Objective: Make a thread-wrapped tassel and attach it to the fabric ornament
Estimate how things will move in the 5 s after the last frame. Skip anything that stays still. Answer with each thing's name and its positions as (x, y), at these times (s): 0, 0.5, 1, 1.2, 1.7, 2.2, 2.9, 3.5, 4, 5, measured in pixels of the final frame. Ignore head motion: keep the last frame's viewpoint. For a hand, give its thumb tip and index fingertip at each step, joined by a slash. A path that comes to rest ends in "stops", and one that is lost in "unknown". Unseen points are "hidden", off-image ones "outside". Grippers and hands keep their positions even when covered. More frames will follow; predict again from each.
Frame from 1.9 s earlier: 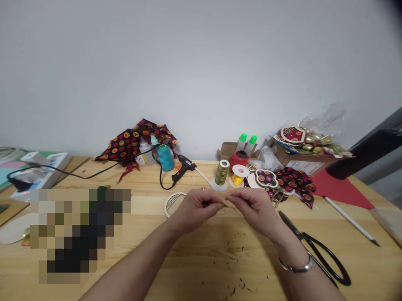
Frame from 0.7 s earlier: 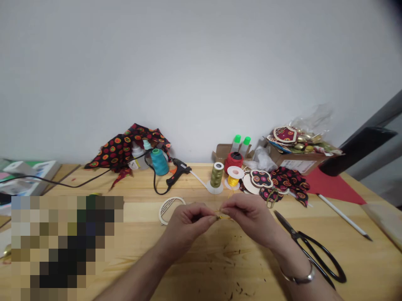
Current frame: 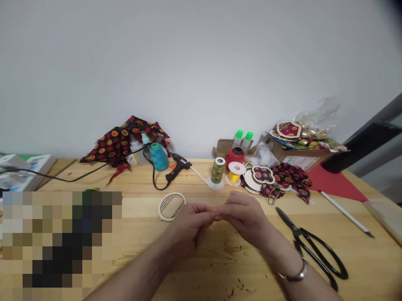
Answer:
olive green tassel with yellow cord: (213, 214) (209, 203) (209, 201) (209, 200) (220, 215) (211, 200) (208, 197) (210, 202) (218, 210) (209, 199)
left hand: (220, 214)/(215, 222) (212, 200)/(203, 209) (210, 201)/(208, 206) (209, 202)/(211, 206) (220, 218)/(225, 225) (209, 200)/(210, 205) (206, 199)/(209, 206) (207, 201)/(211, 206) (217, 211)/(221, 215) (207, 201)/(210, 204)
right hand: (221, 212)/(214, 217) (217, 210)/(217, 218) (219, 215)/(215, 221) (220, 219)/(215, 224) (227, 207)/(221, 213) (216, 210)/(214, 218) (215, 212)/(207, 219) (220, 211)/(211, 210) (221, 203)/(216, 206) (215, 211)/(207, 215)

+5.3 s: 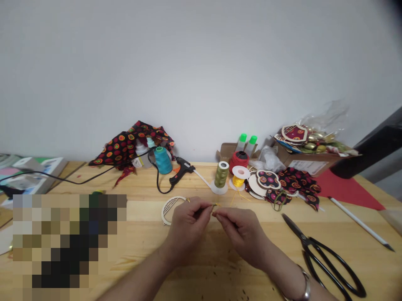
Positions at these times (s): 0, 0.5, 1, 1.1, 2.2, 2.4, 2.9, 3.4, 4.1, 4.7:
olive green tassel with yellow cord: (213, 206) (219, 214) (218, 210) (216, 207) (215, 210) (216, 212) (218, 212) (213, 203) (214, 208) (222, 217)
left hand: (210, 208)/(214, 212) (218, 215)/(224, 221) (217, 211)/(219, 216) (216, 209)/(218, 215) (213, 210)/(219, 215) (215, 212)/(220, 220) (216, 212)/(218, 217) (212, 205)/(214, 206) (212, 208)/(217, 212) (220, 215)/(221, 222)
right hand: (219, 217)/(213, 225) (228, 214)/(220, 216) (218, 211)/(217, 221) (215, 211)/(214, 222) (223, 219)/(218, 221) (227, 216)/(220, 219) (220, 212)/(218, 215) (218, 213)/(209, 212) (221, 217)/(216, 222) (221, 211)/(219, 213)

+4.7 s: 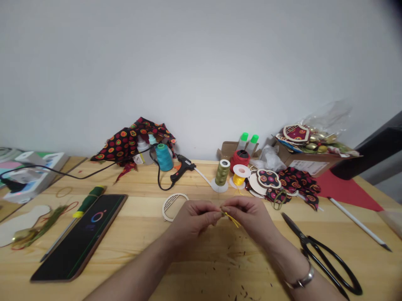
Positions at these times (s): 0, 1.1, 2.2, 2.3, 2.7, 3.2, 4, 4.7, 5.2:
olive green tassel with yellow cord: (223, 213) (219, 207) (220, 210) (220, 210) (221, 212) (215, 203) (212, 203) (224, 216) (215, 204)
left hand: (220, 212)/(222, 218) (217, 204)/(221, 211) (221, 210)/(222, 218) (221, 211)/(222, 218) (222, 213)/(218, 221) (215, 202)/(215, 212) (213, 203)/(218, 209) (224, 219)/(225, 228) (215, 203)/(214, 215)
right hand: (222, 208)/(220, 210) (223, 204)/(221, 205) (223, 208)/(220, 209) (222, 208)/(221, 209) (222, 209)/(221, 209) (217, 209)/(213, 216) (217, 214)/(218, 225) (224, 209)/(225, 215) (219, 212)/(215, 216)

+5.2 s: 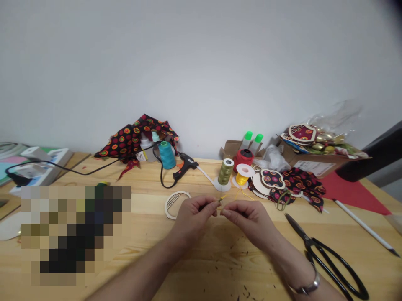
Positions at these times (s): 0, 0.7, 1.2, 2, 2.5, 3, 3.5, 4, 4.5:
olive green tassel with yellow cord: (219, 203) (217, 205) (210, 197) (204, 195) (205, 192) (204, 191) (207, 193) (209, 194) (206, 192)
large black scissors: (319, 253) (319, 253) (319, 253) (315, 253) (315, 255) (281, 250) (228, 243) (235, 237) (281, 233)
left hand: (218, 202)/(217, 214) (218, 204)/(220, 212) (213, 195)/(213, 206) (209, 190)/(208, 196) (210, 190)/(209, 196) (208, 190)/(207, 194) (209, 191)/(211, 195) stops
right hand: (222, 212)/(218, 216) (222, 216)/(223, 232) (221, 232)/(216, 241) (303, 243)/(290, 228) (322, 269)/(314, 253) unknown

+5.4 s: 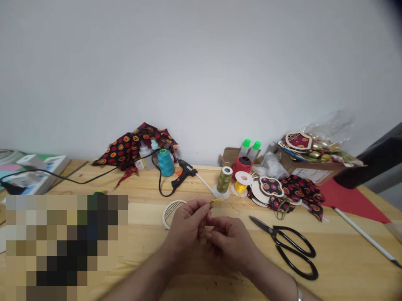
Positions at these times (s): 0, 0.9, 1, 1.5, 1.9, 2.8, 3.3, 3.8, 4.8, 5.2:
olive green tassel with yellow cord: (210, 205) (212, 207) (214, 207) (212, 205) (214, 206) (212, 208) (220, 224) (217, 212) stops
left hand: (213, 204)/(210, 216) (215, 207)/(216, 213) (216, 208)/(218, 213) (213, 205)/(216, 214) (215, 206)/(218, 216) (213, 207)/(214, 220) (220, 228)/(224, 237) (219, 209)/(213, 225) (217, 211)/(218, 222) (217, 212)/(216, 224)
right hand: (204, 231)/(202, 233) (208, 226)/(205, 224) (209, 224)/(207, 225) (213, 227)/(218, 238) (214, 227)/(216, 239) (220, 246)/(214, 251) (226, 219)/(223, 229) (219, 216)/(219, 220) (221, 218)/(216, 226) (221, 220)/(216, 227)

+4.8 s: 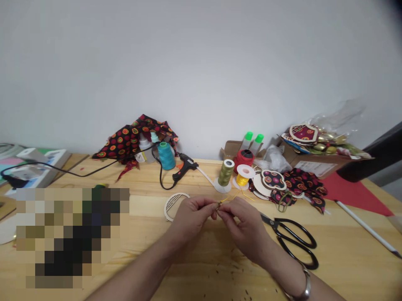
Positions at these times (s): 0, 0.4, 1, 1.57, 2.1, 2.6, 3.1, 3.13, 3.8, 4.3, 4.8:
left hand: (218, 204)/(219, 214) (218, 204)/(217, 216) (214, 201)/(216, 212) (213, 206)/(218, 206) (214, 205)/(219, 208) (218, 205)/(220, 220) (218, 205)/(219, 219) stops
right hand: (222, 211)/(217, 218) (222, 212)/(217, 219) (223, 207)/(220, 211) (220, 209)/(216, 213) (222, 208)/(219, 212) (225, 207)/(222, 213) (225, 209)/(220, 214) stops

